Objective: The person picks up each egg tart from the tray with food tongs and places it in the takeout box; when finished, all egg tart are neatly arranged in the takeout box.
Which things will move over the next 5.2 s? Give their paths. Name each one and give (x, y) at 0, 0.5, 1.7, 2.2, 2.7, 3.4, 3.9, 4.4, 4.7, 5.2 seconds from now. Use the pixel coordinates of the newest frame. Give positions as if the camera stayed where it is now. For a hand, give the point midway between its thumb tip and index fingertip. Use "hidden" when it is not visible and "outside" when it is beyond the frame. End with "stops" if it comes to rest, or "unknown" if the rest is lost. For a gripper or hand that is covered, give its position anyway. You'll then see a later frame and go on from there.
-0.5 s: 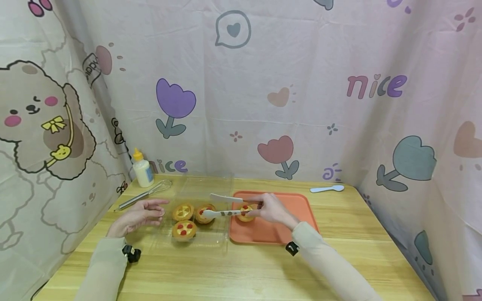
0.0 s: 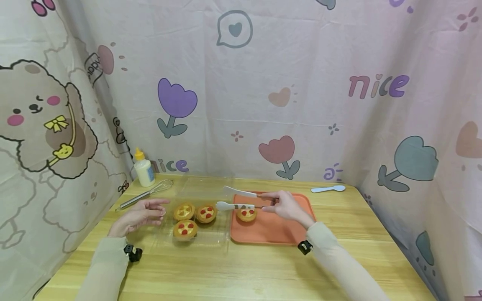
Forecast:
white-tipped food tongs: (248, 201) (262, 203) (271, 211) (271, 212) (273, 209) (268, 203) (270, 201) (266, 202) (257, 204) (247, 208)
egg tart with red topping: (246, 214) (246, 214) (246, 214) (247, 214) (248, 210) (241, 202) (243, 200) (237, 202) (229, 205) (219, 214)
right hand: (256, 205) (269, 206) (278, 214) (279, 215) (280, 213) (274, 206) (276, 204) (273, 205) (264, 206) (253, 209)

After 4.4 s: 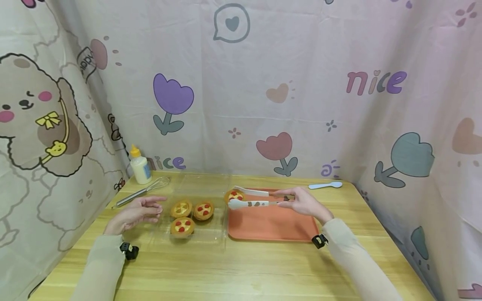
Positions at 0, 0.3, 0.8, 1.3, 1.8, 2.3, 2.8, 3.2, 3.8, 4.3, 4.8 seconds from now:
white-tipped food tongs: (264, 199) (255, 201) (244, 205) (239, 208) (236, 209) (233, 211) (238, 209) (240, 207) (245, 206) (253, 203) (263, 203)
egg tart with red topping: (234, 199) (226, 202) (217, 211) (213, 216) (211, 223) stops
right hand: (270, 201) (261, 203) (250, 206) (245, 208) (239, 208) (238, 209) (242, 208) (245, 206) (251, 207) (260, 205) (269, 205)

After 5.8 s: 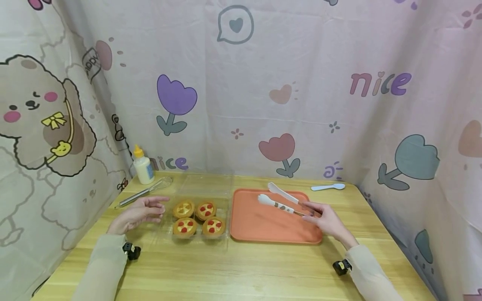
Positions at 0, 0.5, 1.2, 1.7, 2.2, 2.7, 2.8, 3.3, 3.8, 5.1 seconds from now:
white-tipped food tongs: (291, 204) (305, 203) (321, 205) (331, 208) (333, 212) (331, 216) stops
right hand: (298, 212) (314, 212) (327, 214) (337, 219) (338, 222) (335, 228) (335, 228) (336, 229) (336, 229) (281, 214)

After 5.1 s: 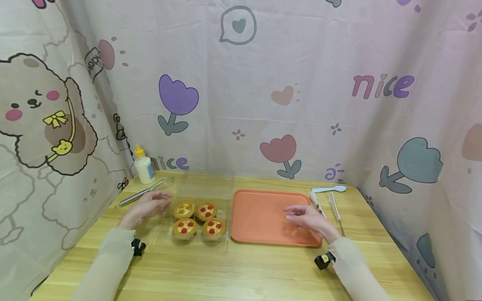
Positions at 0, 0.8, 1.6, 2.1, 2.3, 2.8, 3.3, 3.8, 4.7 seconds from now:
clear plastic takeout box: (195, 217) (195, 217) (195, 217) (196, 215) (196, 212) (196, 207) (196, 207) (195, 210) (195, 214)
left hand: (163, 200) (166, 192) (170, 188) (171, 186) (170, 182) (168, 179) (165, 181) (160, 182) (158, 194)
right hand: (282, 216) (245, 201) (232, 194) (229, 191) (229, 188) (230, 183) (228, 182) (228, 185) (226, 196)

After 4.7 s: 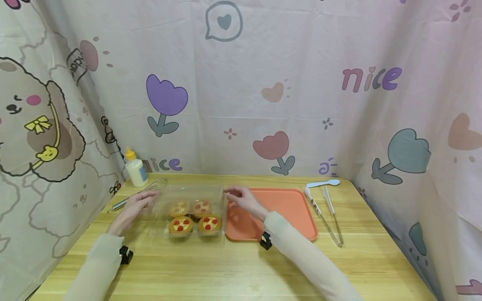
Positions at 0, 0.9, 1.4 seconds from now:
left hand: (150, 197) (146, 217) (145, 219)
right hand: (219, 195) (219, 217) (217, 222)

